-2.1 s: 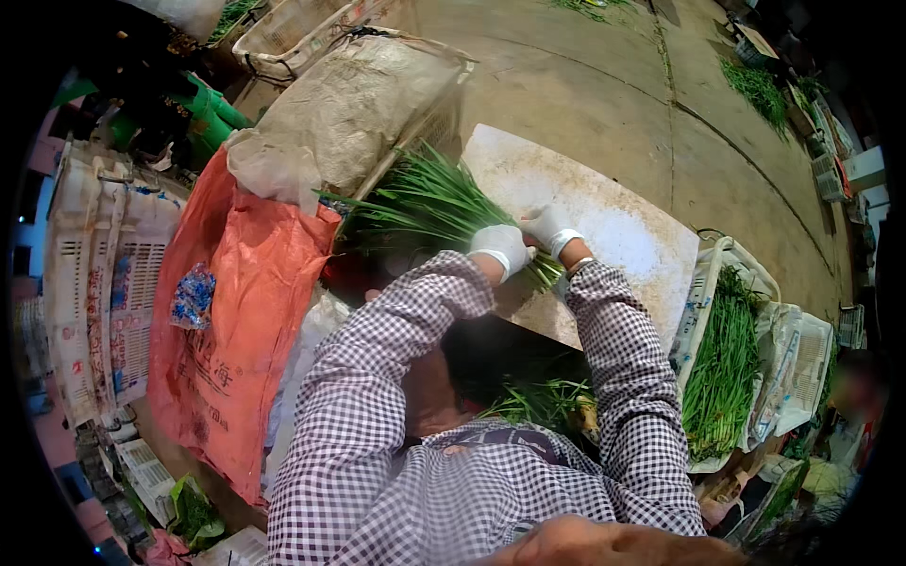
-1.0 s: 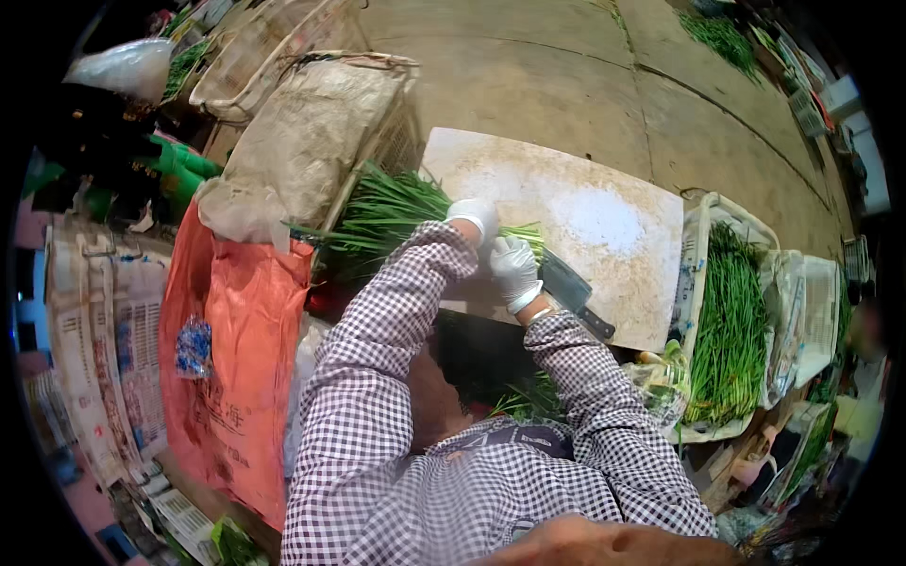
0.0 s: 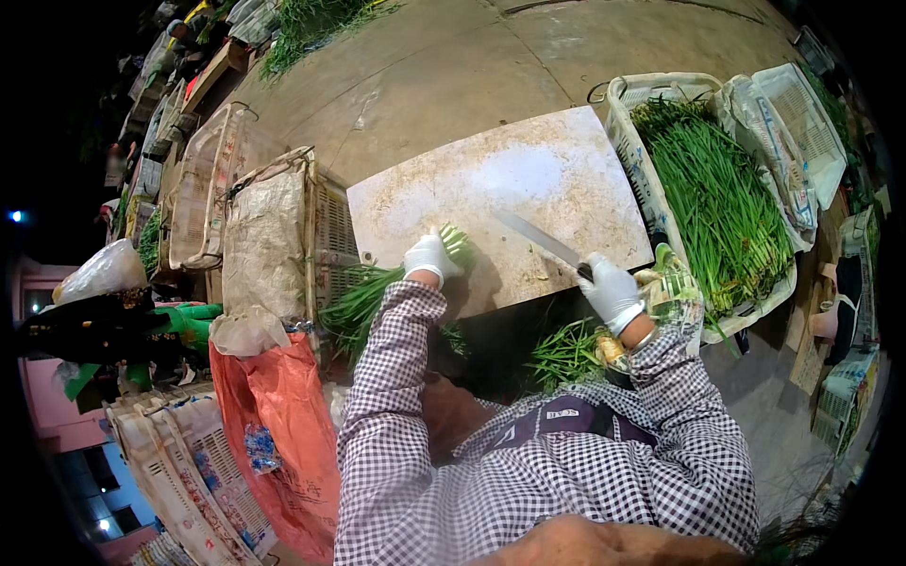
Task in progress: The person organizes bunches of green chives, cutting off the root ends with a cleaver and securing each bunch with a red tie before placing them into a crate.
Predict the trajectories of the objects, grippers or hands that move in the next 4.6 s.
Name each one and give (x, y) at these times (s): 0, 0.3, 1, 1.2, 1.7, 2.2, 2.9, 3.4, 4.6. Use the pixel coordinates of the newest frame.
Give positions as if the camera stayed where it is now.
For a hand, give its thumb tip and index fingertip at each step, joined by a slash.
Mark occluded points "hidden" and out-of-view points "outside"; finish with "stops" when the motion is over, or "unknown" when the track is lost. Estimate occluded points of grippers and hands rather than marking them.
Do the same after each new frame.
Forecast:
chive bunch with red tie: (385, 287) (385, 287) (384, 285) (386, 283) (384, 285) (383, 285) (384, 286) (293, 380) outside
cleaver with black handle: (549, 243) (507, 277) (497, 281) (491, 272) (484, 260) (461, 239) (479, 211) (510, 236) (502, 258)
left hand: (459, 270)/(436, 237) (461, 265)/(441, 237) (464, 263)/(442, 239) (467, 256)/(443, 238) (460, 262)/(440, 240) (459, 262)/(443, 240) (433, 277)/(412, 248) (289, 416)/(261, 400) outside/(434, 555)
right hand: (580, 273)/(586, 267) (521, 301)/(529, 292) (512, 296)/(518, 291) (504, 291)/(512, 289) (493, 281)/(498, 278) (479, 275)/(486, 273) (514, 218)/(511, 213) (551, 249)/(545, 233) (378, 487)/(352, 483)

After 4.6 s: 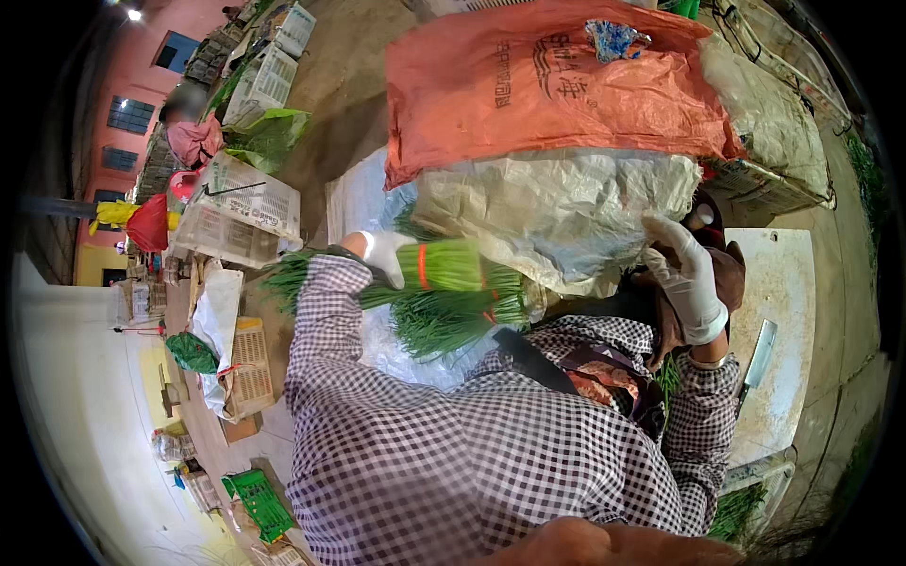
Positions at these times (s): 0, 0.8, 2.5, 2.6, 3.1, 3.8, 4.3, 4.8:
chive bunch with red tie: (382, 273) (438, 272) hidden hidden hidden hidden hidden hidden
untied bunch of chives: hidden hidden hidden hidden (698, 508) (707, 503) (710, 490) (712, 493)
left hand: (397, 290)/(420, 258) (479, 297)/(472, 281) (674, 521)/(681, 518) (672, 523)/(680, 518) (678, 516)/(672, 504) (681, 501)/(671, 501) (676, 495)/(671, 496) (678, 503)/(670, 502)
right hand: (648, 256)/(650, 221) (767, 332)/(772, 315) (658, 533)/(668, 559) (658, 532)/(669, 559) (659, 534)/(669, 548) (682, 527)/(680, 542) (686, 513)/(685, 523) (690, 528)/(687, 531)

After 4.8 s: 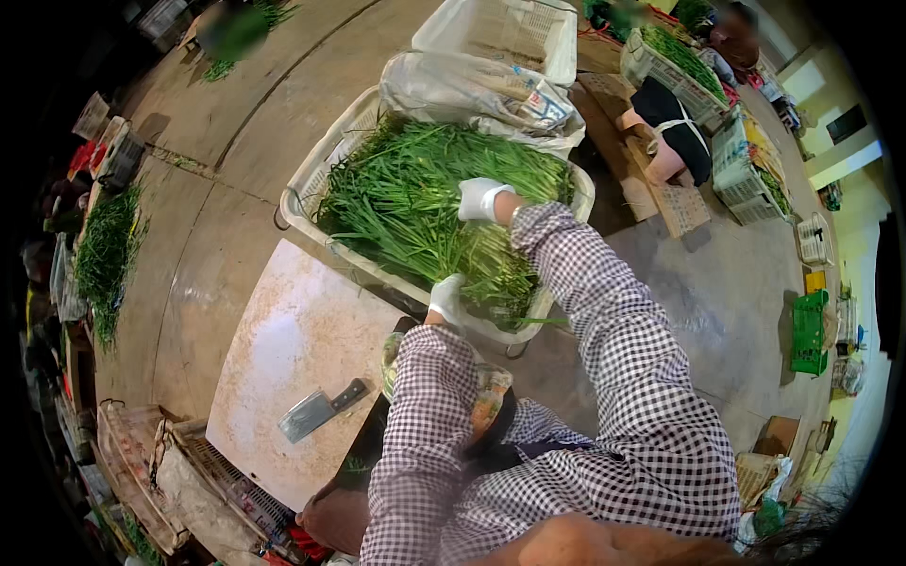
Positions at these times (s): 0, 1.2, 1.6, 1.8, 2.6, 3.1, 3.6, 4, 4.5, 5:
left hand: (465, 273)/(473, 275) (473, 264)/(470, 269) (470, 268)/(459, 274) (467, 270)/(452, 276) (465, 265)/(464, 269) (464, 262)/(466, 268) (465, 265)/(460, 270) (458, 266)/(458, 269) (460, 269)/(463, 271) (469, 275)/(469, 276)
right hand: (466, 217)/(471, 203) (487, 216)/(479, 196) (506, 200)/(501, 186) (511, 211)/(508, 200) (495, 267)/(491, 262) (480, 288)/(479, 279) (484, 270)/(483, 229) (493, 259)/(486, 231) (488, 259)/(484, 234) (488, 243)/(482, 212)

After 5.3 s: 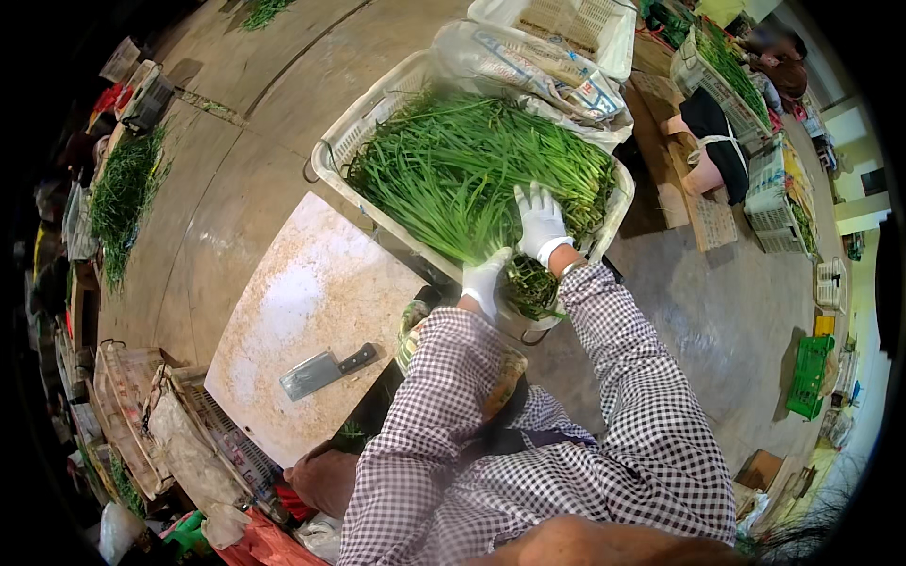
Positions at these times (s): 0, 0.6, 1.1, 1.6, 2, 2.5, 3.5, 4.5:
untied bunch of chives: (457, 222) (491, 209) (463, 232) (407, 235) (208, 321) (291, 415) (299, 412) (295, 406)
left hand: (501, 249)/(501, 250) (540, 247)/(515, 250) (518, 265)/(515, 260) (444, 282)/(449, 279) (263, 404)/(268, 361) (351, 439)/(353, 435) (356, 434)/(358, 417) (367, 416)/(369, 403)
right hand: (520, 235)/(517, 187) (553, 223)/(538, 179) (541, 218)/(524, 189) (513, 263)/(510, 200) (518, 255)/(513, 194) (471, 242)/(472, 217) (342, 383)/(339, 378) (333, 426)/(327, 425)

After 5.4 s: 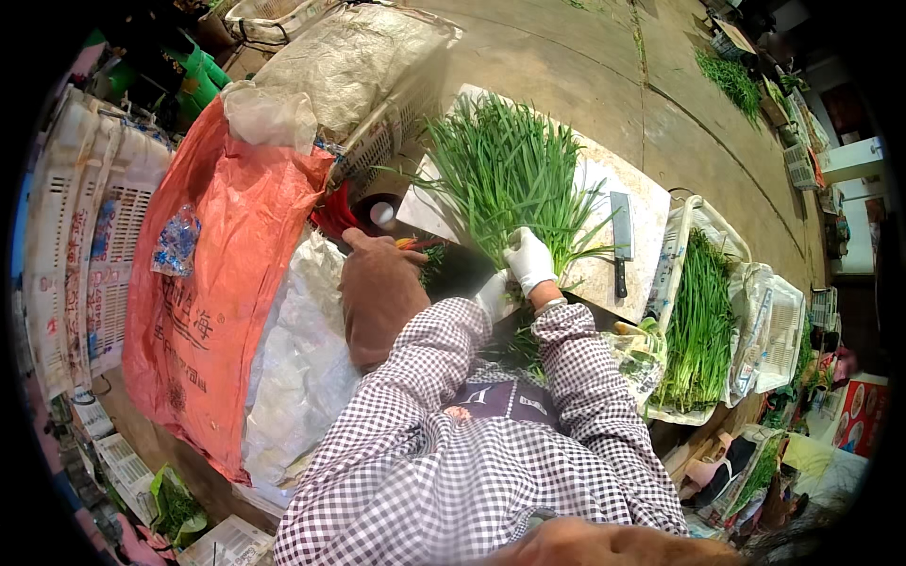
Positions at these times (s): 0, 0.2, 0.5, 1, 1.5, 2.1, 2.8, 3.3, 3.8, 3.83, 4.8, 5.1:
untied bunch of chives: (515, 198) (512, 197) (513, 198) (509, 200) (506, 199) (526, 204) (532, 204) (544, 195) (651, 175) (644, 171) (613, 177) (587, 185)
left hand: (513, 268)/(528, 267) (514, 267)/(527, 267) (517, 273)/(528, 273) (509, 261)/(525, 266) (503, 264)/(517, 265) (527, 280)/(529, 287) (519, 190)/(495, 202) (554, 191)/(550, 181) (637, 219)/(641, 183) (635, 219)/(642, 184) (570, 207)/(552, 146) (521, 220)/(488, 168)
right hand: (504, 249)/(513, 241) (504, 247)/(513, 241) (520, 245)/(526, 242) (530, 279)/(534, 275) (546, 224)/(542, 228) (519, 234)/(551, 214) (570, 204)/(573, 198) (556, 187)/(548, 184) (625, 217)/(626, 201) (620, 218)/(622, 201) (607, 172)/(618, 149) (606, 168)/(617, 144)

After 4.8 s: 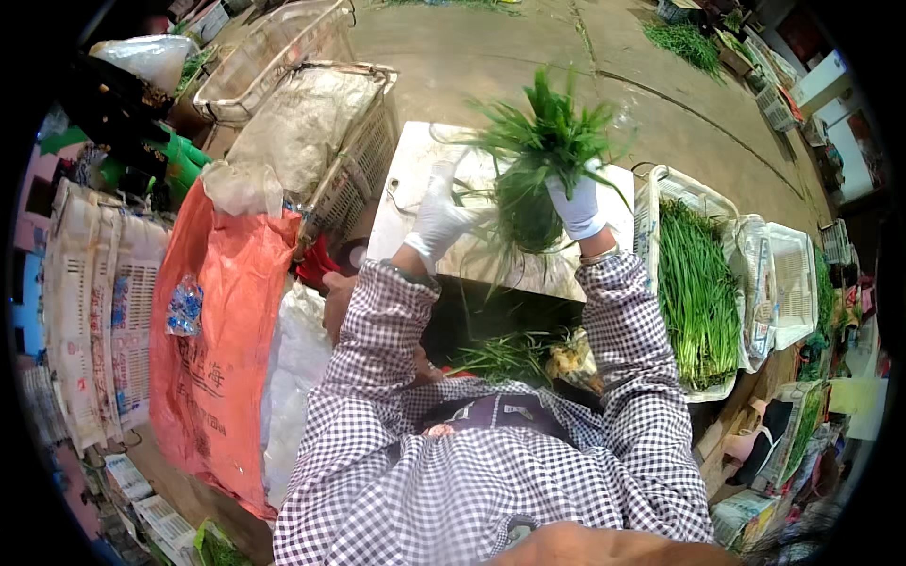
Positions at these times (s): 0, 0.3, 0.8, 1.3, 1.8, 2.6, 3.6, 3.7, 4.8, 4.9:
untied bunch of chives: (538, 170) (520, 185) (577, 215) (593, 304) (621, 338) (605, 333) (638, 278) (639, 278) (664, 245) (654, 248)
left hand: (496, 210)/(472, 159) (458, 233)/(422, 195) (476, 234)/(484, 234) (473, 242)/(471, 247) (492, 289)/(491, 291) (562, 321)/(564, 316) (540, 322)/(560, 316) (540, 321)/(559, 313) (521, 333)/(507, 303) (545, 320)/(527, 282)
right hand: (531, 167)/(534, 142) (534, 164)/(538, 137) (602, 203)/(596, 181) (616, 295)/(628, 271) (680, 354)/(692, 343) (673, 290)/(675, 270) (708, 217)/(703, 210) (710, 215)/(705, 209) (740, 187)/(742, 184) (729, 186)/(728, 183)

